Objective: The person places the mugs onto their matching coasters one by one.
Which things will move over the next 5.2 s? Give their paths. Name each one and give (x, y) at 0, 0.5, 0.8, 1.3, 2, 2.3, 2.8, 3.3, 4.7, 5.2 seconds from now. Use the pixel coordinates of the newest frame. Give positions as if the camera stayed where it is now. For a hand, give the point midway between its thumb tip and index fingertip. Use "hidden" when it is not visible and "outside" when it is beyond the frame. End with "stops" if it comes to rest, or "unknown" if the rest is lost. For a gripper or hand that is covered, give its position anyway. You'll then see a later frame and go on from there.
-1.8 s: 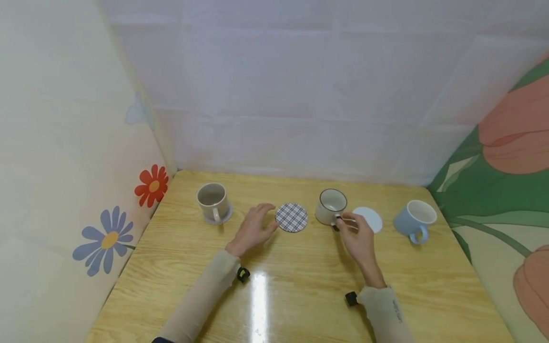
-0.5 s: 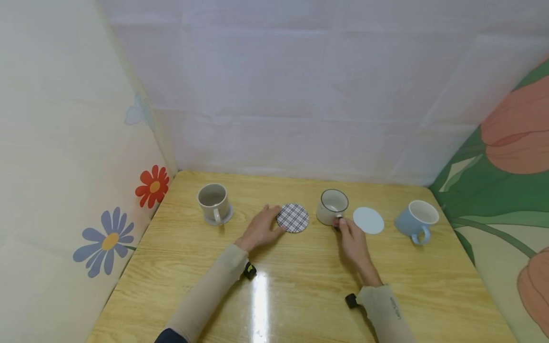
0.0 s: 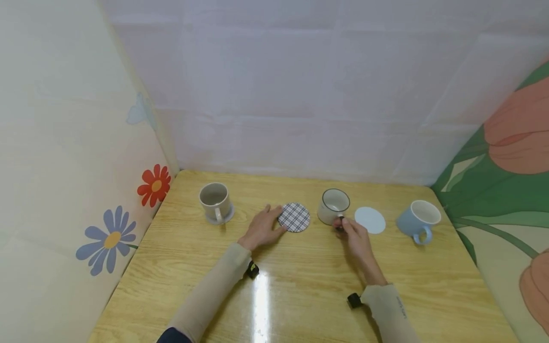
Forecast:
white mug with black rim and handle: (334, 208) (334, 208) (334, 207) (336, 205) (334, 204) (333, 204) (330, 204) (326, 203) (318, 200) (314, 201)
right hand: (345, 223) (345, 223) (345, 223) (347, 223) (346, 223) (344, 223) (342, 223) (338, 224) (331, 220) (328, 220)

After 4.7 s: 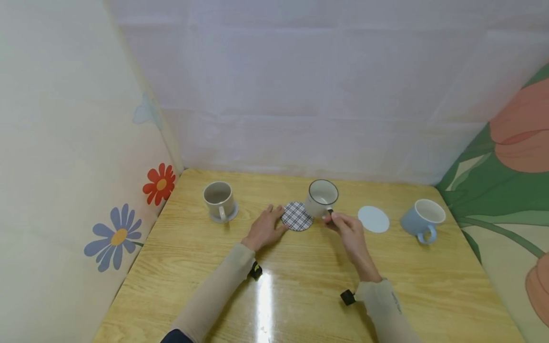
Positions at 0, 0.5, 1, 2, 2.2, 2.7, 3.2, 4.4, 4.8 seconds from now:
white mug with black rim and handle: (321, 199) (317, 200) (315, 198) (310, 197) (309, 197) (307, 199) (305, 201) stops
right hand: (335, 218) (331, 219) (329, 217) (323, 215) (322, 215) (319, 216) (318, 218) stops

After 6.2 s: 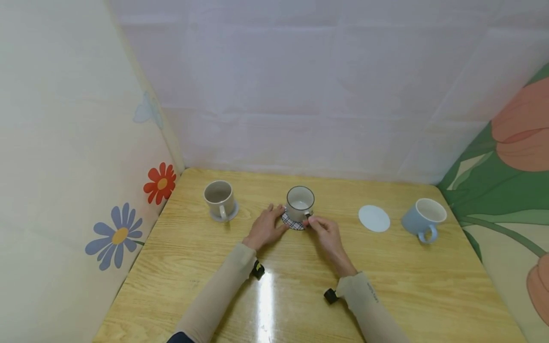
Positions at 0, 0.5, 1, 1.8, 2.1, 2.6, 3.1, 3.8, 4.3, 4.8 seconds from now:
right hand: (312, 222) (312, 223) (312, 223) (312, 221) (311, 221) (313, 222) (317, 222) (331, 223) (340, 223) (352, 224)

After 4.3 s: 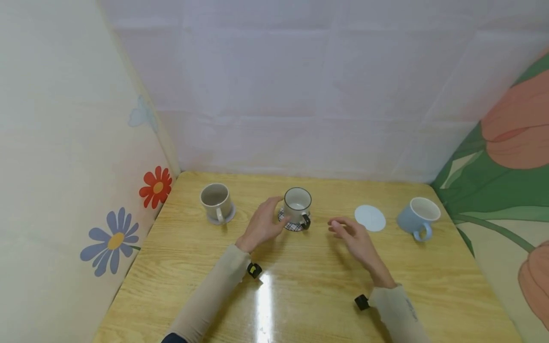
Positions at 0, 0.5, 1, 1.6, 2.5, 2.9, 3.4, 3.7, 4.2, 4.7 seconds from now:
left hand: (292, 208) (297, 206) (307, 204) (318, 207) (337, 207) (345, 205) (345, 205) (347, 206) (350, 206) (355, 206)
right hand: (337, 224) (348, 224) (362, 225) (372, 224) (390, 220) (397, 218) (406, 217) (411, 218) (423, 218) (433, 222)

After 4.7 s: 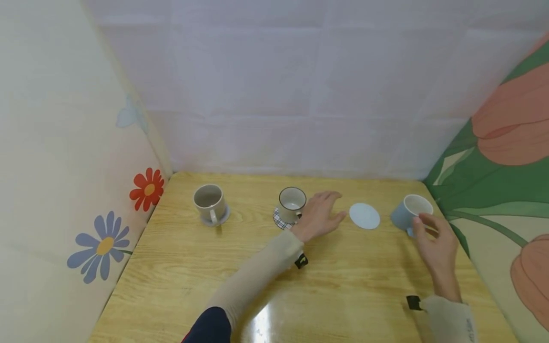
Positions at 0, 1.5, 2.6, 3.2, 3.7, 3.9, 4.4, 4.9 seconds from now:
left hand: (350, 205) (357, 208) (360, 210) (360, 210) (361, 214) stops
right hand: (427, 219) (438, 224) (431, 228) (426, 231) stops

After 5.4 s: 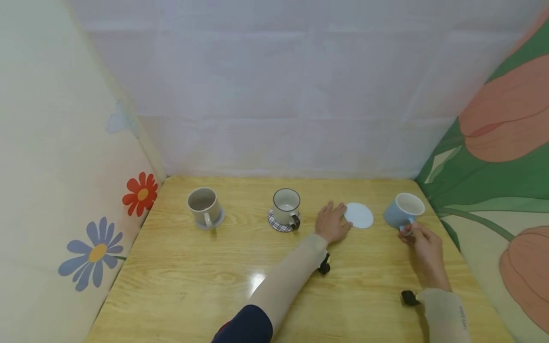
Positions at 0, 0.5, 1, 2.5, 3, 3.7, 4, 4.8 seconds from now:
light blue mug: (404, 212) (404, 213) (403, 212) (398, 207) (395, 207) (391, 206) (388, 207) (381, 205)
right hand: (415, 228) (415, 228) (413, 228) (407, 225) (404, 226) (400, 225) (398, 225) (392, 224)

